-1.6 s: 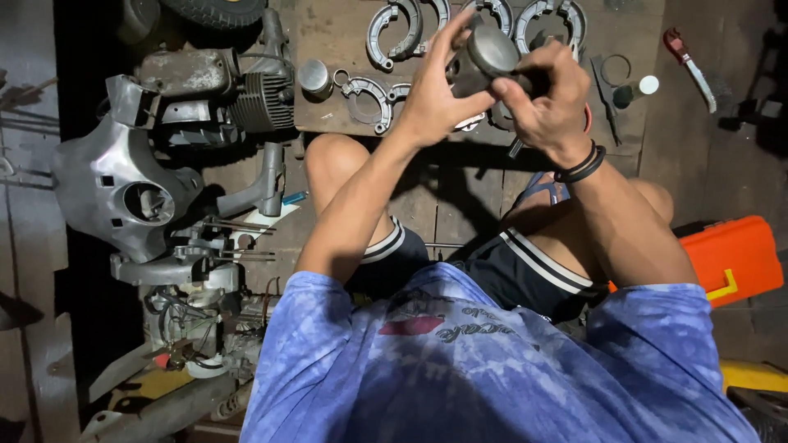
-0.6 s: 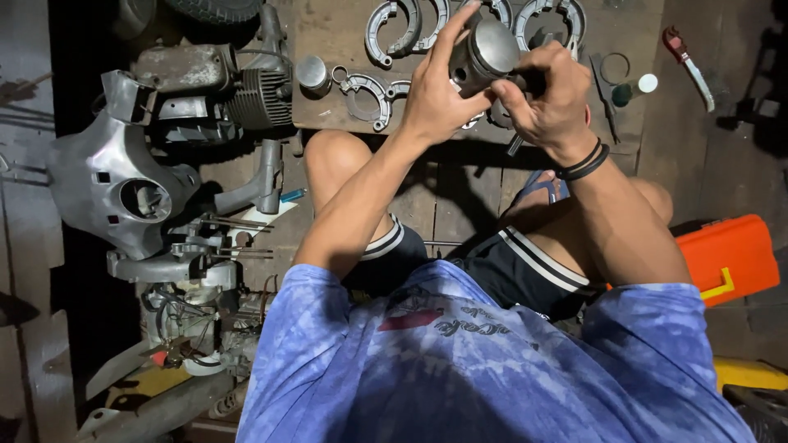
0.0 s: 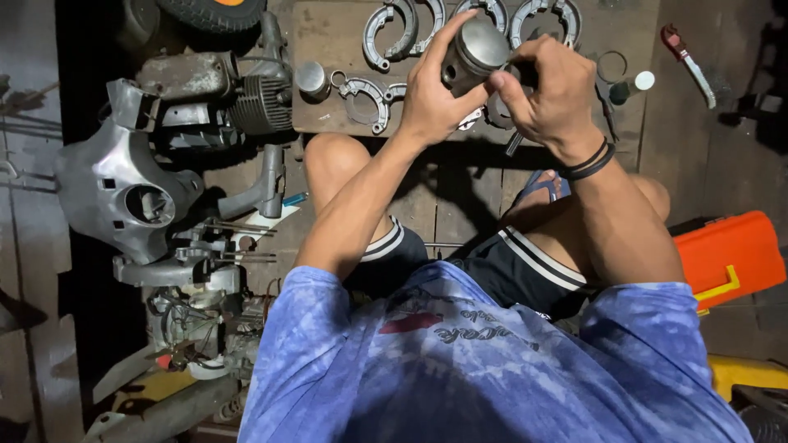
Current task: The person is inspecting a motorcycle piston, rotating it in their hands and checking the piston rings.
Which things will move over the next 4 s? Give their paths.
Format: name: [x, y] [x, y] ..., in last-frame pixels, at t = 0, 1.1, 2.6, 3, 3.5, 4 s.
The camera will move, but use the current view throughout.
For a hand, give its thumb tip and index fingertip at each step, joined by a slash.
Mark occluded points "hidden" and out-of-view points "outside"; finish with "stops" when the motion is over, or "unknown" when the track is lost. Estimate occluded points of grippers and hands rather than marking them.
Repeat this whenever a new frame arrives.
grey metal piston: [473, 57] [492, 48] [540, 32] [548, 6] [561, 17] [546, 28]
thin dark piston ring: hidden hidden outside outside outside [484, 16]
small dark-handled screwdriver: [524, 73] hidden [576, 44] [581, 32] [560, 70] [552, 80]
left hand: [495, 79]/[471, 15] [499, 39]/[501, 20] outside [471, 1]/outside outside outside/[506, 5]
right hand: [499, 74]/[518, 62] [519, 40]/[535, 43] [547, 47]/[542, 25] [543, 26]/outside [586, 21]/[537, 32] [571, 30]/[514, 22]

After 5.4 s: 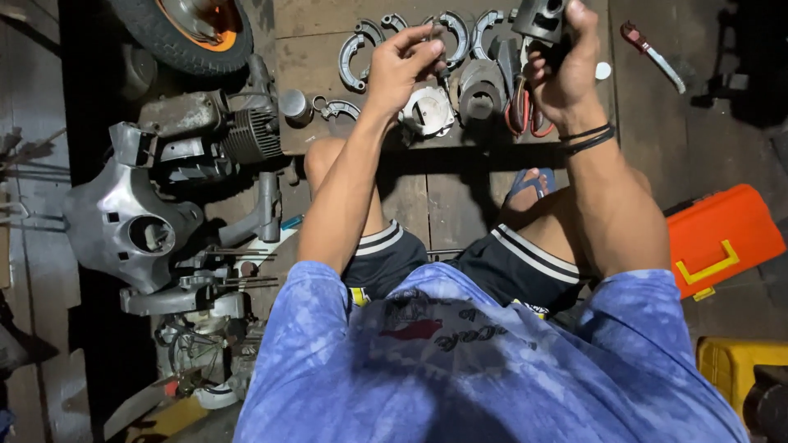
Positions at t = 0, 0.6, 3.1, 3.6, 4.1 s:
grey metal piston: [542, 16] [566, 24] [304, 75] [404, 61] [443, 73]
small dark-handled screwdriver: [552, 54] [577, 54] hidden hidden hidden
left hand: [439, 47]/[437, 30] [449, 53]/[449, 42] [283, 54]/[290, 62] [409, 35]/[399, 21] [461, 62]/[447, 56]
right hand: [572, 4]/[543, 30] [597, 10]/[576, 35] unknown

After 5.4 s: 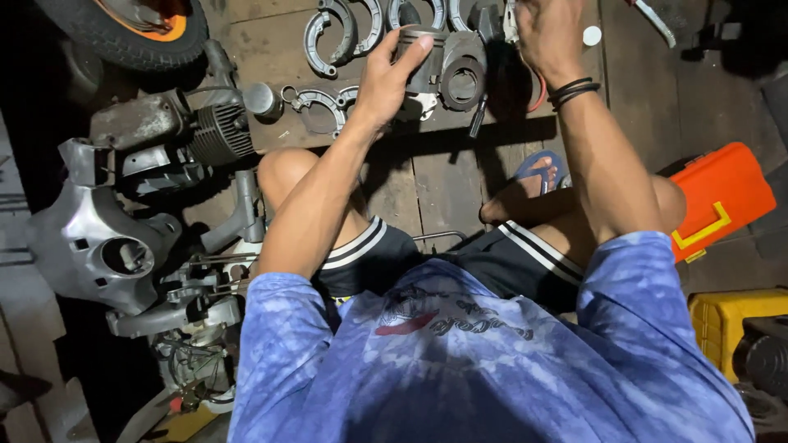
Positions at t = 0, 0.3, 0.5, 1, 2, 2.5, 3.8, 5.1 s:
grey metal piston: [421, 58] [410, 57] [407, 50] [411, 55] [415, 67] [420, 69] [409, 67] [413, 65]
thin metal piston ring: hidden hidden [491, 13] [433, 32] [416, 44] [427, 46] [438, 45] [489, 22]
left hand: [427, 41]/[427, 30] [430, 66]/[411, 12] [420, 61]/[395, 11] [406, 56]/[404, 22] [399, 63]/[416, 14] [410, 70]/[418, 14] [393, 59]/[409, 23] [403, 55]/[414, 12]
right hand: [524, 3]/[529, 4] [488, 8]/[492, 4] [468, 14]/outside [454, 43]/[444, 39] [444, 61]/[440, 63] [465, 31]/[468, 23] [472, 30]/[472, 32] [501, 9]/[499, 7]

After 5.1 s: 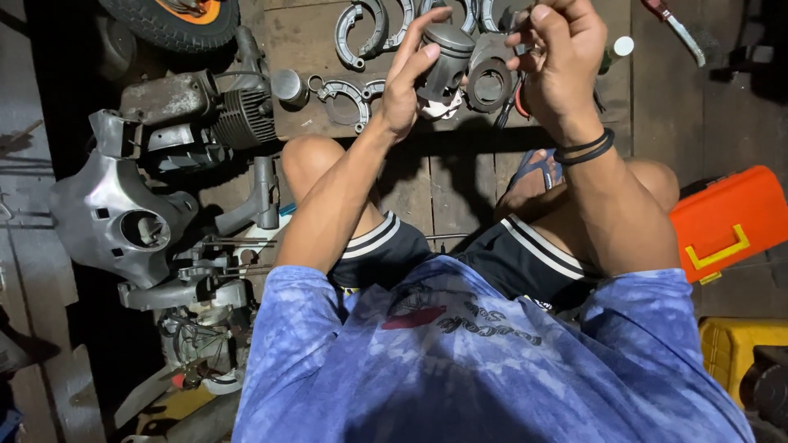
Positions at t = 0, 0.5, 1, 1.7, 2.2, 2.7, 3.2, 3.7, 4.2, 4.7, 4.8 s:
thin metal piston ring: [522, 25] [459, 50] [453, 53] [452, 51] [462, 50] [488, 23] [459, 55] [455, 48] [449, 49] stops
left hand: [435, 51]/[448, 10] [437, 57]/[439, 1] [432, 63]/[440, 27] [436, 60]/[428, 31] [450, 63]/[439, 14] [468, 70]/[439, 8] [468, 78]/[450, 36] [438, 52]/[442, 21] [433, 59]/[440, 33] [435, 66]/[434, 37] [435, 67]/[434, 37]
right hand: [535, 12]/[534, 11] [483, 55]/[486, 51] [476, 62]/[483, 55] [477, 58]/[480, 52] [492, 43]/[492, 41] [510, 23]/[510, 8] [477, 56]/[477, 42] [480, 50]/[485, 45] [471, 50]/[471, 44] [475, 51]/[477, 49] [475, 52]/[477, 50]

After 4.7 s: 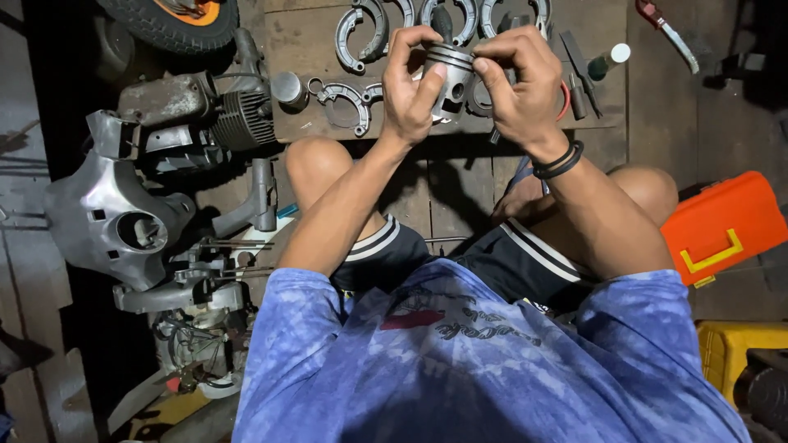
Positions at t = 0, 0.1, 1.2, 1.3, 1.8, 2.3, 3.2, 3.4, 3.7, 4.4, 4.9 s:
grey metal piston: [447, 80] [447, 81] [473, 68] [479, 68] [484, 64] [489, 60] [492, 60] [494, 59] [493, 57] [502, 51] [499, 37]
thin metal piston ring: [451, 55] [451, 57] [477, 46] [480, 42] [489, 36] [490, 32] [492, 34] [492, 33] [492, 30] [502, 23] [495, 27]
left hand: [439, 71]/[438, 42] [439, 71]/[438, 42] [456, 53]/[454, 41] [462, 53]/[461, 40] [470, 48]/[468, 41] [465, 46]/[466, 39] [462, 48]/[460, 38] [464, 50]/[461, 38] [465, 47]/[463, 35] [470, 43]/[469, 31] [474, 47]/[477, 6]
right hand: [479, 56]/[480, 55] [479, 57]/[480, 55] [487, 56]/[488, 15] [493, 52]/[492, 18] [505, 39]/[503, 9] [503, 46]/[515, 12] [500, 52]/[529, 24] [499, 54]/[530, 25] [494, 51]/[527, 20] [507, 45]/[536, 18] [484, 55]/[531, 12]

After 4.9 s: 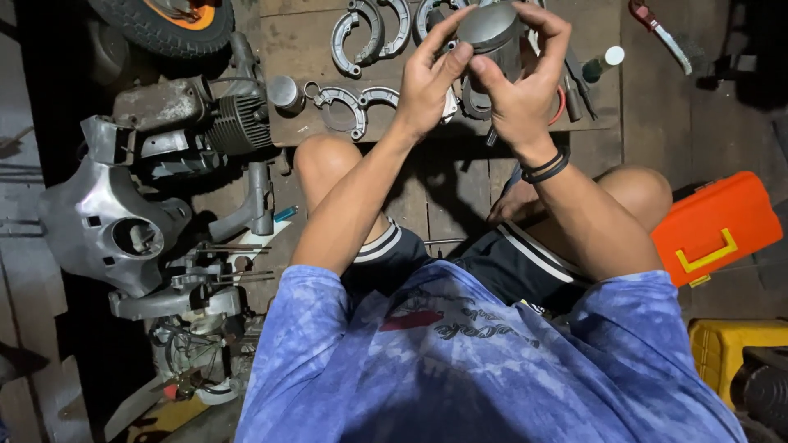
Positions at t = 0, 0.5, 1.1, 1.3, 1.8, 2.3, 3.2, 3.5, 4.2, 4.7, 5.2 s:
grey metal piston: [491, 39] [476, 35] [471, 59] [465, 62] [467, 73] [467, 71] [462, 65] [464, 65] [458, 69] stops
thin metal piston ring: [488, 30] [475, 30] [481, 57] [484, 59] [486, 74] [487, 70] [485, 62] [487, 63] [483, 69] [483, 67] [487, 72]
left hand: [466, 49]/[469, 9] [463, 67]/[444, 5] [496, 99]/[464, 23] [485, 95]/[467, 34] [484, 112]/[471, 49] [486, 112]/[470, 42] [472, 76]/[463, 34] [474, 78]/[464, 37] [465, 69]/[460, 37] [466, 72]/[460, 35] [471, 80]/[462, 38]
right hand: [476, 58]/[523, 15] [474, 73]/[502, 8] [504, 69]/[491, 24] [475, 92]/[489, 18] [478, 100]/[487, 35] [477, 91]/[485, 32] [476, 96]/[484, 25] [474, 95]/[483, 30] [468, 105]/[482, 36] [471, 104]/[488, 32] [476, 106]/[492, 38]

